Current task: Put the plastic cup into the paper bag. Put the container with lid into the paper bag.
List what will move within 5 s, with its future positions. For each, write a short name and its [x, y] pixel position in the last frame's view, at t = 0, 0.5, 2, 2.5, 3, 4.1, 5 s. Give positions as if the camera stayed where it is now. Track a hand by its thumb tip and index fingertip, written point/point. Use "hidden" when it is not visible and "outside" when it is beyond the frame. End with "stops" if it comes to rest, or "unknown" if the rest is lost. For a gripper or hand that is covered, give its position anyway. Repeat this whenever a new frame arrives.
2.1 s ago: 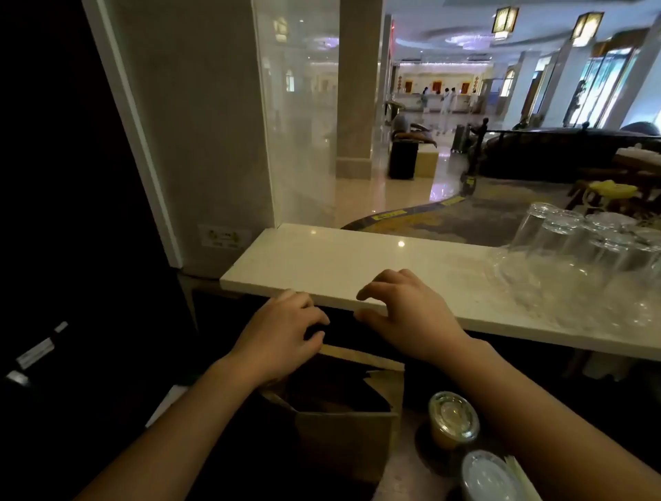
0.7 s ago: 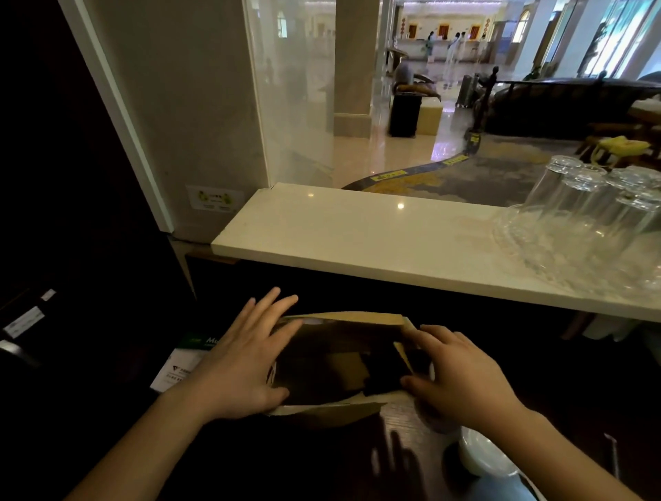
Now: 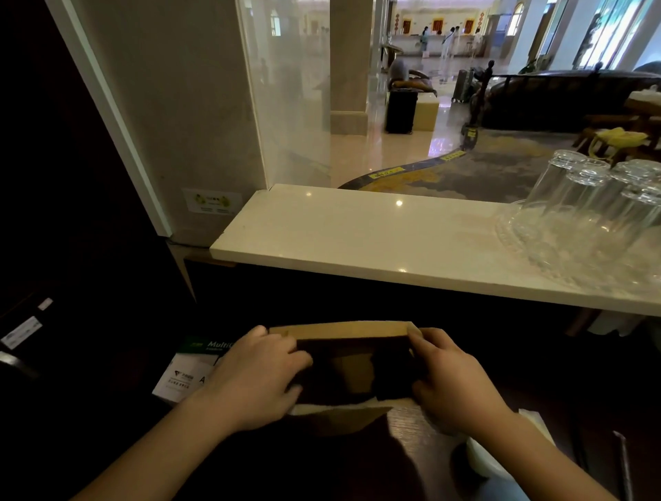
brown paper bag: [346, 374] [346, 381] [310, 386] [309, 378] [310, 377] [316, 366] [315, 370]
whitish lidded plastic cup: [485, 460] [485, 460] [321, 351] hidden hidden [309, 387] [309, 387]
lidded container with orange contents: [457, 382] [457, 382] [457, 382] [457, 382] [457, 382] [452, 385] [398, 302]
left hand: [307, 389]/[317, 358] [315, 439]/[317, 328] [305, 444]/[306, 325] [299, 440]/[299, 323] [295, 434]/[304, 325] [302, 421]/[298, 314] [311, 427]/[298, 315]
right hand: [411, 380]/[403, 317] [393, 384]/[407, 319] [314, 382]/[319, 305] [300, 400]/[294, 367] [296, 409]/[285, 372] [423, 371]/[441, 328] [386, 331]/[391, 258]

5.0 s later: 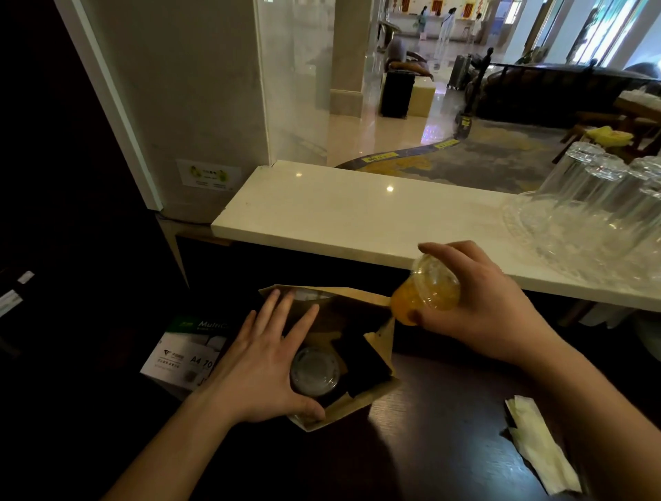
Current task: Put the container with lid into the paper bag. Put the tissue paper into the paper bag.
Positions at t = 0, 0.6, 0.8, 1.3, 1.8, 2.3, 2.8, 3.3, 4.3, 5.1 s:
brown paper bag: [333, 356] [340, 358] [342, 359] [341, 359] [343, 360] [339, 361] [340, 363] [344, 360] [347, 365] [337, 361]
lidded container with orange contents: [426, 290] [356, 356] [351, 356] hidden hidden hidden [364, 363] [364, 363] [364, 363] hidden
folded tissue paper: [541, 445] [541, 445] [541, 445] [541, 445] [541, 445] [541, 445] [541, 445] [544, 455] [510, 370] [351, 376]
left hand: [327, 413]/[313, 299] [332, 419]/[315, 300] [339, 421]/[327, 301] [338, 421]/[326, 300] [339, 423]/[326, 302] [337, 424]/[326, 303] [338, 423]/[320, 302] [350, 413]/[326, 298] [355, 420]/[333, 299] [342, 411]/[318, 294]
right hand: [413, 320]/[418, 244] [353, 387]/[351, 332] [348, 379]/[348, 329] [356, 381]/[349, 336] [350, 391]/[343, 341] [340, 365]/[332, 343] [397, 344]/[388, 328] [506, 403]/[514, 388] [486, 356]/[490, 339] [321, 367]/[295, 334]

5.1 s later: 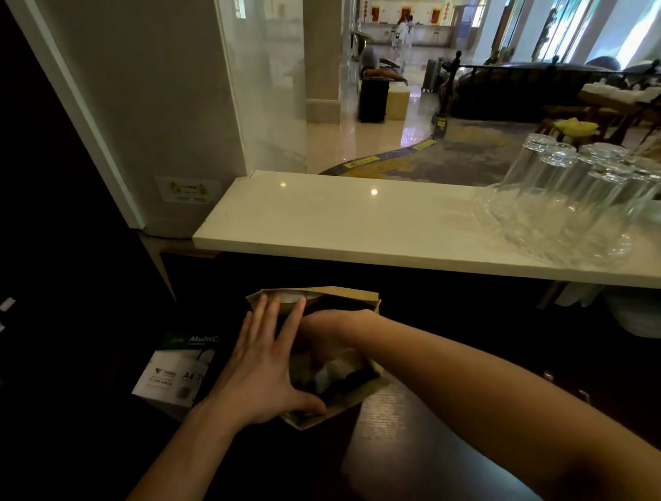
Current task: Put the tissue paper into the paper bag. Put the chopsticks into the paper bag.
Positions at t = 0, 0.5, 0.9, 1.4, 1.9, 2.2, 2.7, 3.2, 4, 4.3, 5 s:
folded tissue paper: [336, 370] [319, 369] stops
pair of wrapped black chopsticks: [567, 388] [567, 388] [567, 388] [567, 388] [577, 441] [573, 440] [557, 435] [537, 411] [377, 257] [309, 306] [308, 363]
left hand: [328, 403]/[297, 294] [330, 403]/[304, 294] [334, 405]/[312, 294] [356, 375]/[343, 304] [361, 387]/[349, 315] [361, 387]/[339, 303] [359, 391]/[334, 300] [352, 380]/[331, 299] [308, 372]/[303, 299] [306, 379]/[294, 301] [306, 388]/[288, 298]
right hand: [308, 366]/[281, 336] [334, 358]/[315, 337] [333, 344]/[318, 328] [423, 335]/[416, 319] [553, 424]/[564, 413] [540, 421]/[588, 438] [539, 423]/[558, 421] [517, 408]/[527, 415] [363, 276]/[357, 262] [327, 318]/[312, 311] [333, 348]/[323, 345]

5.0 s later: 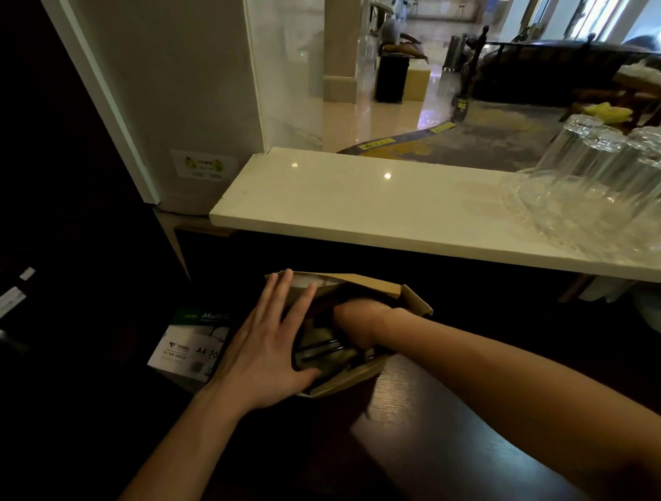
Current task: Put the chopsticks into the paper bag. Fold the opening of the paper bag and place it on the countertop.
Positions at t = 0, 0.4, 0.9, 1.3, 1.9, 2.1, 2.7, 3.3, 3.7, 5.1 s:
left hand: [324, 371]/[309, 280] [322, 371]/[312, 283] [324, 354]/[306, 280] [319, 354]/[298, 286] [294, 416]/[262, 349] [317, 418]/[279, 355] [284, 351]/[282, 346] [284, 334]/[250, 294] [270, 325]/[278, 307] [285, 318]/[282, 304]
right hand: [350, 333]/[339, 328] [348, 332]/[337, 326] [344, 329]/[334, 323] [437, 321]/[428, 307] [383, 379]/[390, 335] [380, 366]/[385, 331] [392, 341]/[393, 346] [391, 317]/[391, 300] [390, 312]/[389, 304] [389, 304]/[386, 305]

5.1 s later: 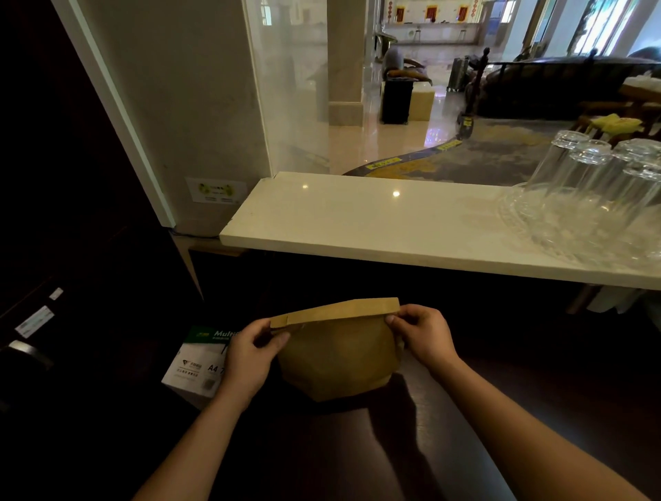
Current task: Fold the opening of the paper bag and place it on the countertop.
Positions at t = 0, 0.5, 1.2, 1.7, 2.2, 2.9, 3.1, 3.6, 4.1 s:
brown paper bag: [337, 350] [336, 350] [338, 349] [343, 352] [348, 356] [349, 355] [349, 356] [345, 359] [334, 364]
left hand: [288, 331]/[285, 317] [283, 332]/[284, 321] [287, 340]/[284, 309] [311, 318]/[315, 313] [362, 304]/[361, 293] [365, 304]/[363, 308] [365, 306]/[365, 308] [329, 315]/[332, 313] [303, 328]/[309, 320]
right hand: [388, 316]/[386, 317] [393, 314]/[385, 302] [383, 307]/[380, 301] [383, 310]/[380, 303] [378, 313]/[375, 308] [371, 309]/[366, 306] [372, 311]/[366, 310] [350, 313]/[348, 312] [320, 319]/[315, 318]

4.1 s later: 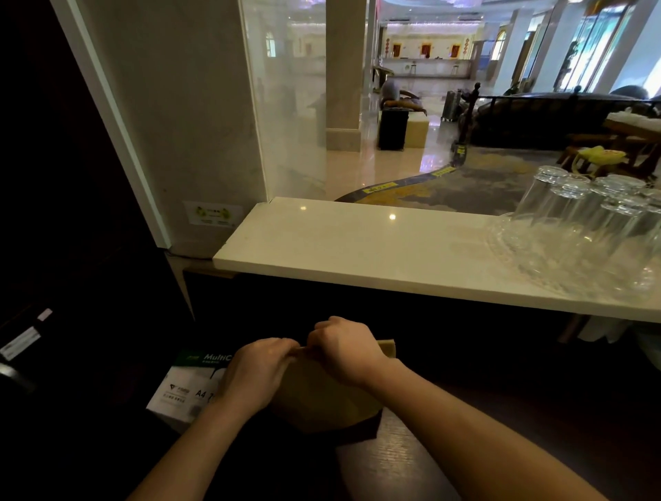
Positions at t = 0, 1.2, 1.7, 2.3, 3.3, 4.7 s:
brown paper bag: [322, 393] [327, 384] [330, 366] [386, 294] [434, 185] [423, 204]
left hand: [292, 355]/[298, 347] [273, 362]/[286, 350] [271, 330]/[282, 317] [316, 253]/[313, 249] [348, 247]/[332, 234] [347, 245]/[331, 233]
right hand: [308, 346]/[304, 345] [350, 346]/[342, 325] [359, 322]/[351, 322] [432, 244]/[421, 238] [488, 112]/[476, 104] [455, 159]/[454, 146]

